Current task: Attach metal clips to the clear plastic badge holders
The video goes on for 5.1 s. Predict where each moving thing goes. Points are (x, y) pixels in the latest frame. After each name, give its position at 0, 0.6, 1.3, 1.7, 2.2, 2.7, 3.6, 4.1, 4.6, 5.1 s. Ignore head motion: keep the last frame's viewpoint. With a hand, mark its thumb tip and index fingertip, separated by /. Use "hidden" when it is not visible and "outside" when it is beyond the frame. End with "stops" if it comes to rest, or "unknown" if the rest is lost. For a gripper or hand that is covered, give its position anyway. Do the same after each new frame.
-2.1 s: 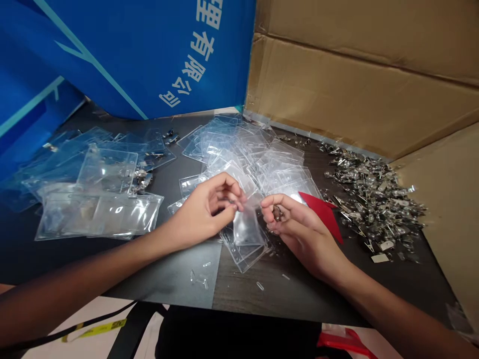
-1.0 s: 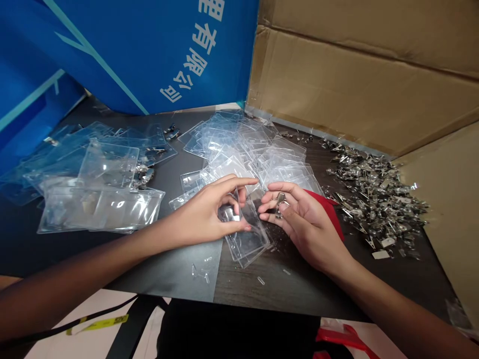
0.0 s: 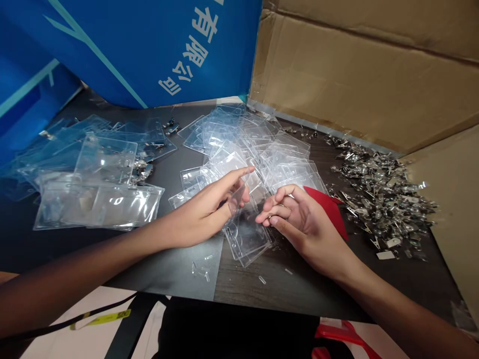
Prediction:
clear plastic badge holder: (245, 197) (246, 203) (245, 211) (247, 213) (247, 209) (248, 203) (249, 200) (155, 115) hidden hidden
metal badge clip: (275, 207) (269, 215) (257, 234) (260, 234) (263, 230) (273, 220) (274, 220) (178, 132) hidden hidden
metal badge clip: hidden hidden hidden hidden hidden hidden hidden hidden (347, 187) (352, 165)
left hand: (241, 201)/(257, 171) (251, 200)/(266, 188) (248, 217)/(262, 191) (244, 219)/(256, 199) (256, 225)/(256, 196) (259, 219)/(250, 188) (259, 214)/(249, 190) (168, 121)/(139, 62) unknown
right hand: (267, 216)/(279, 206) (264, 220)/(265, 221) (255, 237)/(249, 240) (255, 244)/(262, 245) (255, 240)/(257, 235) (265, 234)/(263, 213) (263, 222)/(267, 221) (348, 191)/(335, 188) (357, 192)/(342, 190) (354, 172)/(339, 163)

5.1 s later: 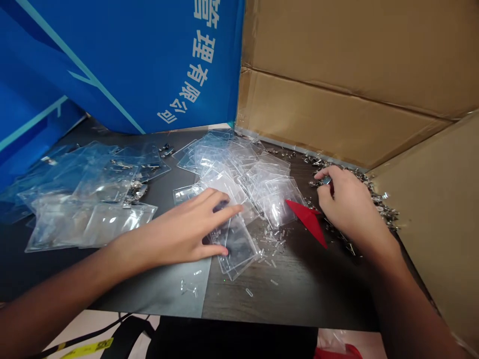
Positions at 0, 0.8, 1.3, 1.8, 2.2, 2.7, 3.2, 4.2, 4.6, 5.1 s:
clear plastic badge holder: (236, 240) (242, 222) (243, 215) (244, 215) (237, 220) (237, 212) (236, 217) (236, 224) stops
metal badge clip: (324, 182) (266, 215) (278, 238) (277, 223) (256, 231) (271, 209) (275, 210) (250, 236) (247, 238) (256, 238)
left hand: (226, 241)/(240, 209) (237, 215)/(236, 216) (240, 207)/(234, 204) (238, 216)/(240, 218) (249, 237)/(241, 203) (243, 230)/(245, 190) (237, 225)/(250, 193) (242, 233)/(245, 203) (242, 231)/(243, 203) (239, 232)/(242, 203)
right hand: (326, 187)/(314, 180) (254, 223)/(252, 220) (261, 230)/(260, 235) (251, 229)/(258, 214) (243, 238)/(243, 238) (261, 211)/(255, 218) (260, 212)/(253, 221) (241, 247)/(249, 243) (245, 245)/(242, 240) (242, 244)/(244, 240)

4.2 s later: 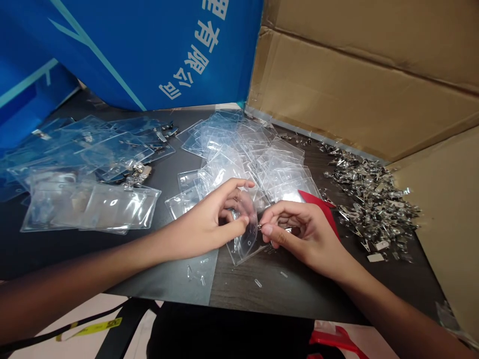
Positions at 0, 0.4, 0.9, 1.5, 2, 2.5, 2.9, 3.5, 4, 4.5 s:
clear plastic badge holder: (242, 212) (246, 212) (245, 211) (247, 211) (245, 208) (245, 214) (238, 197) (89, 112) hidden hidden
metal badge clip: (263, 226) (261, 229) (271, 229) (270, 228) (270, 229) (264, 237) (259, 222) hidden hidden hidden
metal badge clip: hidden hidden hidden hidden hidden hidden hidden hidden (333, 188) (318, 184)
left hand: (254, 222)/(256, 190) (254, 220)/(254, 190) (250, 221)/(253, 190) (256, 248)/(258, 186) (262, 230)/(251, 183) (266, 240)/(253, 195) (254, 221)/(243, 167) (134, 109)/(100, 77) (152, 130)/(126, 123) (230, 190)/(234, 162)
right hand: (254, 238)/(261, 233) (258, 235)/(255, 231) (255, 235)/(257, 230) (261, 240)/(254, 227) (263, 242)/(260, 227) (260, 233)/(258, 230) (266, 218)/(261, 204) (328, 198)/(327, 193) (332, 193)/(321, 186) (322, 186)/(315, 196)

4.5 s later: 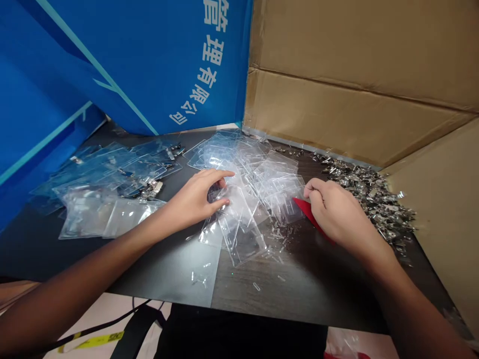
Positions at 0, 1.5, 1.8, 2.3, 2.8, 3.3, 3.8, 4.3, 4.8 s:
clear plastic badge holder: (223, 197) (243, 218) (243, 217) (247, 221) (241, 216) (236, 207) (237, 209) (240, 215) (242, 213)
metal badge clip: (309, 191) hidden (277, 219) (280, 213) (272, 234) (270, 219) (259, 220) (257, 228) (263, 225)
left hand: (230, 200)/(234, 175) (251, 229)/(261, 194) (243, 211)/(242, 216) (229, 208)/(253, 218) (248, 228)/(246, 214) (234, 214)/(238, 188) (243, 211)/(241, 187) (249, 222)/(244, 193) (253, 223)/(246, 191)
right hand: (313, 193)/(308, 203) (254, 231)/(249, 240) (259, 220)/(261, 220) (261, 218)/(259, 228) (254, 232)/(241, 230) (265, 218)/(254, 211) (257, 224)/(257, 219) (254, 236)/(254, 237) (253, 240)/(253, 216)

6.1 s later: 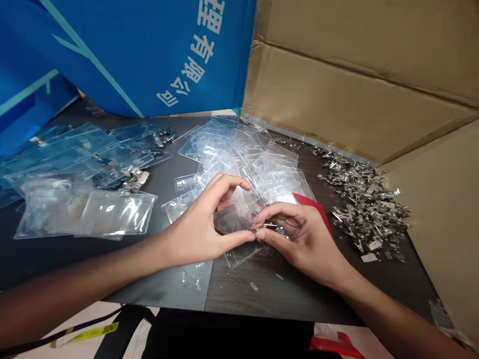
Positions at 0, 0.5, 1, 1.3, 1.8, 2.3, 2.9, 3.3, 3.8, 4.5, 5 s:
clear plastic badge holder: (237, 210) (161, 156) hidden hidden hidden hidden hidden hidden hidden hidden hidden
metal badge clip: (262, 229) (181, 184) hidden hidden hidden hidden hidden hidden hidden hidden hidden
clear plastic badge holder: (240, 245) (240, 245) (240, 245) (240, 245) (242, 226) (234, 207) (238, 206) (242, 206) (246, 206) (241, 211) (239, 218)
metal badge clip: hidden hidden (323, 177) (324, 177) (338, 172) hidden hidden hidden (285, 216) (287, 221) (283, 222)
left hand: (256, 233)/(250, 194) (195, 152)/(180, 126) (159, 148)/(145, 139) (227, 220)/(242, 192) (232, 213)/(250, 197) (235, 207)/(225, 200) (234, 217)/(214, 209) (240, 214)/(261, 194) (240, 210)/(256, 189) (245, 224)/(251, 202) (244, 223)/(257, 213)
right hand: (249, 240)/(253, 230) (319, 180)/(312, 172) (334, 183)/(324, 180) (337, 181)/(327, 178) (342, 174)/(331, 168) (319, 179)/(333, 189) (276, 192)/(286, 205) (268, 203)/(269, 222) (264, 213)/(260, 194) (260, 221)/(261, 222) (258, 223)/(256, 222)

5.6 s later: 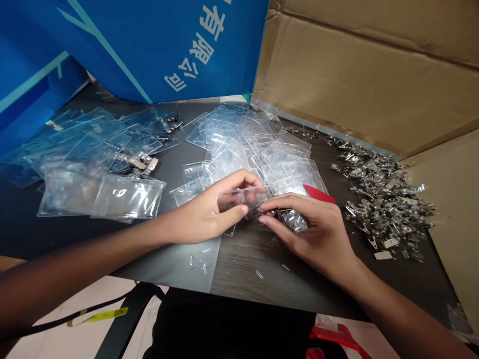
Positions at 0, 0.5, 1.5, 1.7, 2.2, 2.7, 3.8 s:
clear plastic badge holder: (244, 200) (243, 205) (244, 206) (244, 204) (247, 197) (244, 191) (245, 193)
metal badge clip: (292, 217) (292, 221) (296, 216) (296, 217) (298, 214) (301, 212) (304, 209)
left hand: (252, 211)/(261, 196) (254, 219)/(258, 205) (249, 233)/(267, 198) (246, 228)/(268, 195) (245, 221)/(267, 192) (251, 209)/(268, 190) (249, 207)/(273, 196)
right hand: (263, 217)/(260, 214) (262, 219)/(265, 223) (266, 213)/(268, 216) (268, 212)/(265, 215) (274, 207)/(264, 208) (276, 204)/(271, 204) (278, 203)/(275, 199)

